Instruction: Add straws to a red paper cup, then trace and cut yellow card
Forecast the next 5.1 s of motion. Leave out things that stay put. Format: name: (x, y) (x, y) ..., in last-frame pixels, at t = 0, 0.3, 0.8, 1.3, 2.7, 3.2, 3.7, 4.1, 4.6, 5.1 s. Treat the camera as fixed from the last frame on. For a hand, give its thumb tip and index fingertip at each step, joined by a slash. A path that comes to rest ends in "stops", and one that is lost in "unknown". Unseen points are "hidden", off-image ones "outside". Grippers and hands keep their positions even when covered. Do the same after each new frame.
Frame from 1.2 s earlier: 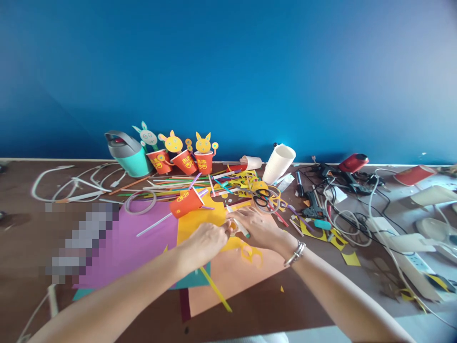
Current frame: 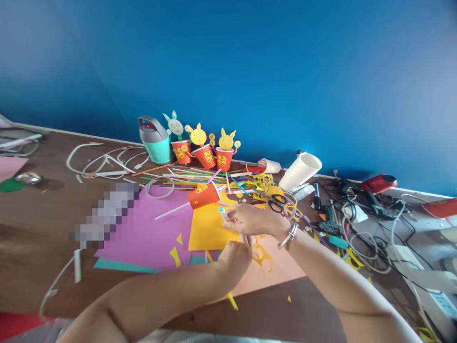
white marker with green end: (226, 216) (223, 219) (222, 221) (220, 220) (231, 201) (262, 194) (260, 210) (272, 210) (278, 201) (256, 210)
small clear tape roll: hidden hidden hidden hidden (244, 227) (244, 226) (238, 218) (243, 201) (262, 199) (244, 215)
yellow card sheet: (211, 229) (211, 229) (211, 229) (211, 229) (211, 229) (211, 229) (211, 229) (211, 229) (225, 229) (225, 229)
left hand: (237, 247)/(245, 237) (235, 246)/(246, 233) (237, 250)/(240, 245) (237, 248)/(241, 241) (238, 246)/(256, 230) (235, 240)/(248, 230) (236, 223)/(239, 219) (237, 211)/(243, 207) (233, 216)/(238, 212) (221, 218)/(236, 203)
right hand: (224, 224)/(234, 229) (223, 227)/(231, 230) (225, 228)/(232, 232) (223, 227)/(228, 229) (228, 207)/(236, 212) (254, 195)/(252, 198) (254, 208)/(250, 208) (262, 205)/(258, 198) (261, 208)/(268, 190) (245, 226)/(244, 203)

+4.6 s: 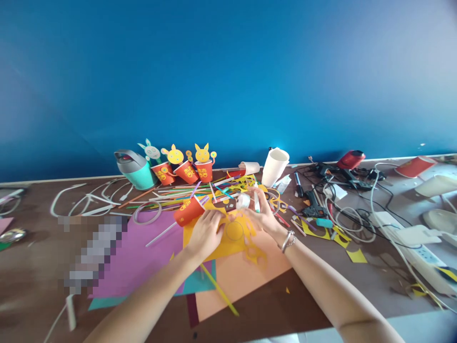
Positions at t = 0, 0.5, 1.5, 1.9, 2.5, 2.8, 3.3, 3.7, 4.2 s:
white marker with green end: (256, 200) (240, 213) (237, 222) (246, 210) (245, 214) (246, 213) (246, 214) (246, 214) hidden
small clear tape roll: (243, 201) (231, 220) (232, 227) (233, 231) (232, 233) stops
yellow card sheet: (221, 238) (220, 239) (216, 233) stops
left hand: (222, 224)/(225, 219) (211, 228)/(222, 211) (231, 232)/(228, 216) (233, 241)/(232, 222) (232, 242)/(229, 226) (234, 242)/(228, 226) (236, 248)/(230, 225) (233, 243)/(231, 227) (234, 242)/(230, 229)
right hand: (242, 210)/(247, 192) (234, 230)/(228, 209) (244, 241)/(225, 217) (245, 220)/(235, 209) (248, 222)/(232, 209) stops

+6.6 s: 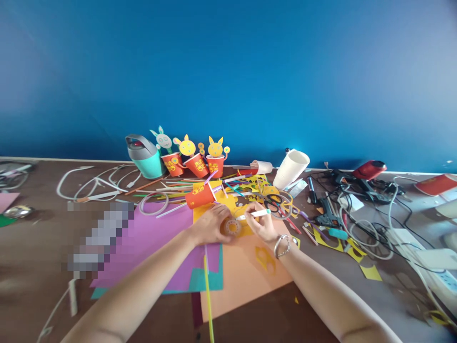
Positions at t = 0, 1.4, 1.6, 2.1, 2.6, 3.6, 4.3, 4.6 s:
white marker with green end: (254, 214) (247, 227) (246, 232) (245, 236) (245, 235) (244, 217) (229, 214) (225, 220)
right hand: (245, 213)/(246, 217) (241, 228)/(239, 231) (243, 232)/(241, 232) (242, 233)/(242, 237) (241, 233)/(242, 236) (240, 222)/(240, 222) (232, 225)/(237, 221) (229, 229)/(232, 227)

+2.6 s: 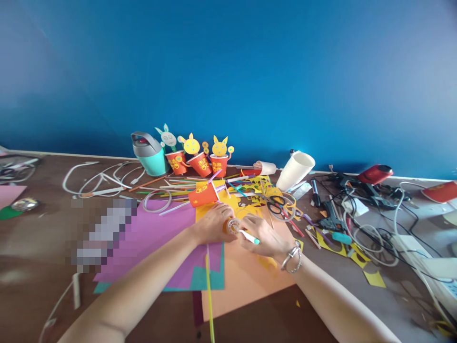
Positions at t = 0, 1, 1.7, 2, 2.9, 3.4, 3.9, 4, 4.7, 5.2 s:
white marker with green end: (247, 235) (246, 218) (232, 214) (228, 220) (245, 235) (238, 232) (233, 210) (238, 205) (253, 214) (252, 215)
small clear tape roll: (233, 226) (233, 226) (234, 227) (234, 226) (232, 226) (231, 226) (234, 227) (235, 226) (240, 229) (242, 231)
left hand: (232, 233)/(233, 222) (234, 236)/(233, 222) (234, 237)/(235, 219) (235, 238)/(234, 220) (234, 236)/(231, 221) (232, 234)/(231, 220) (234, 238)/(233, 219) (234, 238)/(233, 219) (238, 239)/(236, 221) (243, 240)/(241, 225)
right hand: (244, 233)/(245, 236) (242, 222)/(243, 222) (235, 225)/(240, 221) (232, 229)/(235, 228) (240, 236)/(240, 235) (232, 235)/(235, 229) (231, 218)/(233, 217) (234, 215)/(238, 219) (247, 214)/(242, 210) (247, 216)/(240, 211)

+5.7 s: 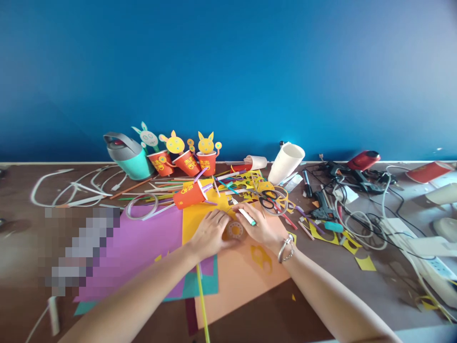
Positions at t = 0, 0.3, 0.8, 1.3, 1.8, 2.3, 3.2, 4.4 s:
white marker with green end: (244, 213) (245, 212) (245, 211) (265, 205) (257, 210) (257, 213) (253, 245) (236, 244)
right hand: (239, 214)/(232, 209) (239, 213)/(232, 207) (239, 214)/(232, 206) (259, 200)/(253, 196) (250, 209)/(248, 210) (251, 215)/(248, 213) (244, 238)/(245, 242) (233, 239)/(233, 236)

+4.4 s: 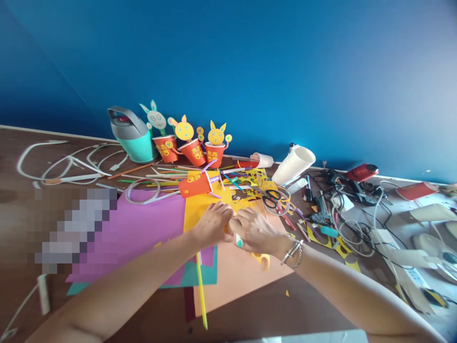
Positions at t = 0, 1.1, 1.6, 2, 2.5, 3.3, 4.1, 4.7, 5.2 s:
white marker with green end: (238, 238) (247, 212) (242, 231) (236, 214) (264, 195) (261, 204) (263, 210) (260, 211) (256, 210)
small clear tape roll: (231, 227) (235, 225) (232, 225) (230, 225) (235, 219) (221, 195) (243, 193) stops
yellow card sheet: (210, 210) (210, 210) (210, 210) (210, 210) (210, 210) (220, 221) (218, 212) stops
left hand: (231, 232)/(232, 221) (234, 234)/(233, 220) (230, 229)/(233, 220) (232, 232)/(233, 220) (236, 222)/(232, 212) (220, 201)/(219, 186) (230, 226)/(235, 225) (223, 219)/(232, 217) (224, 219)/(232, 217)
right hand: (236, 233)/(235, 231) (243, 218)/(247, 220) (238, 232)/(239, 232) (236, 218)/(237, 219) (262, 191)/(262, 197) (256, 200)/(248, 198) (252, 201)/(254, 211) (246, 203)/(251, 210) (243, 205)/(250, 212)

